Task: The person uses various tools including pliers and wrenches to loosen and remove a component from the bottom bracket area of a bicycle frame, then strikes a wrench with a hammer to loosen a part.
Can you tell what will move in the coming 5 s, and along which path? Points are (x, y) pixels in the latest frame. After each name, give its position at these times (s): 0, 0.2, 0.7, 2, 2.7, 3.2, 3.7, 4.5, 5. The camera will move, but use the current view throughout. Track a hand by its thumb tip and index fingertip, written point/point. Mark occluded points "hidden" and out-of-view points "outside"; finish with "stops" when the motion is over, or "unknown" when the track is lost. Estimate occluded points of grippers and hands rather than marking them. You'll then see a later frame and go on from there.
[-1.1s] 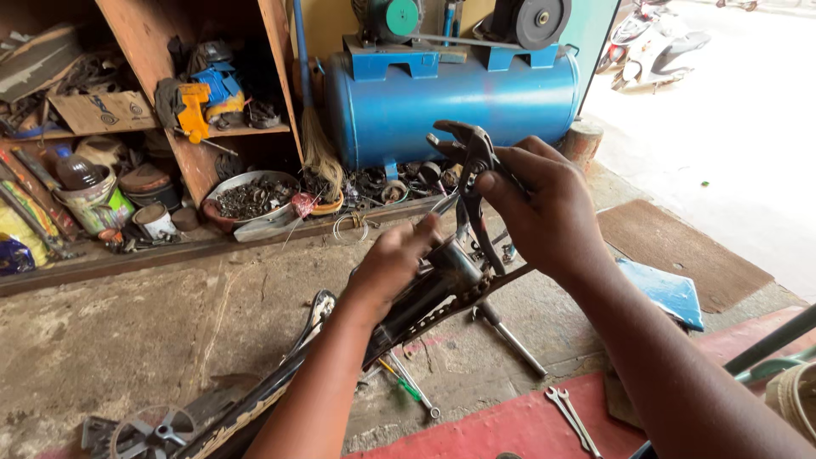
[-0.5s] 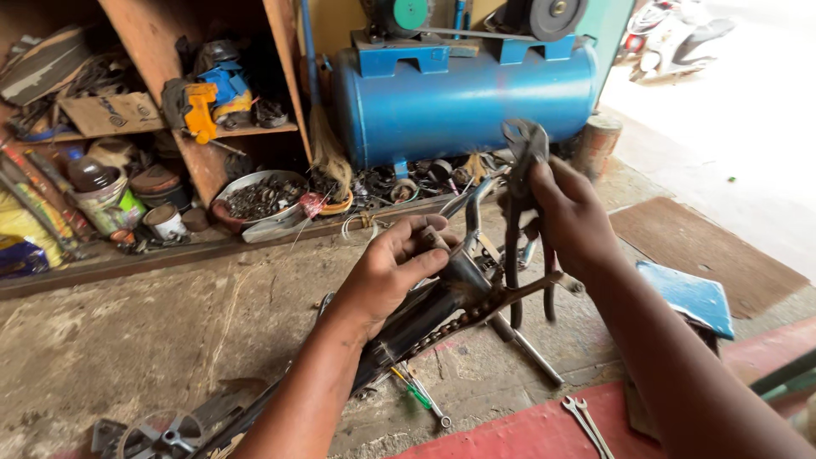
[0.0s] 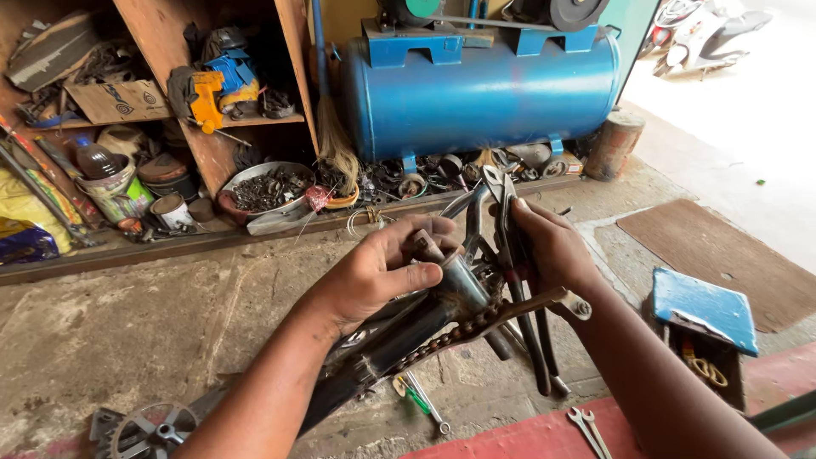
left hand: (436, 275)/(446, 237) (440, 268)/(436, 232) (436, 265)/(442, 223) (441, 259)/(431, 233) (430, 261)/(437, 225) (438, 260)/(437, 231) (443, 261)/(436, 224) (430, 268)/(433, 218) (438, 259)/(425, 220)
right hand: (519, 204)/(502, 224) (513, 202)/(495, 219) (514, 200)/(494, 213) stops

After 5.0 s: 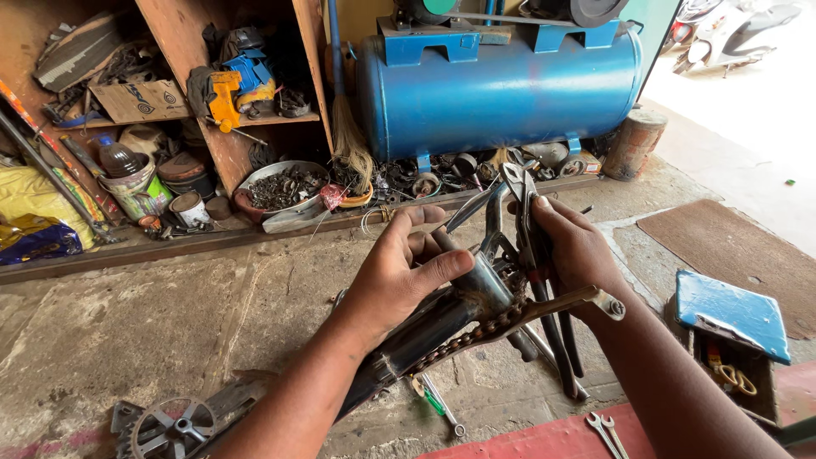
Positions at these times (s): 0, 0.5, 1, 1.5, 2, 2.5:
left hand: (459, 259)/(444, 218) (457, 266)/(451, 208) (461, 263)/(446, 210) (467, 262)/(448, 198) (471, 264)/(461, 195) (467, 259)/(454, 207)
right hand: (540, 200)/(516, 211) (542, 199)/(518, 209) (540, 200)/(516, 208) (532, 201)/(520, 200) (490, 218)/(491, 218) (488, 217)/(492, 223)

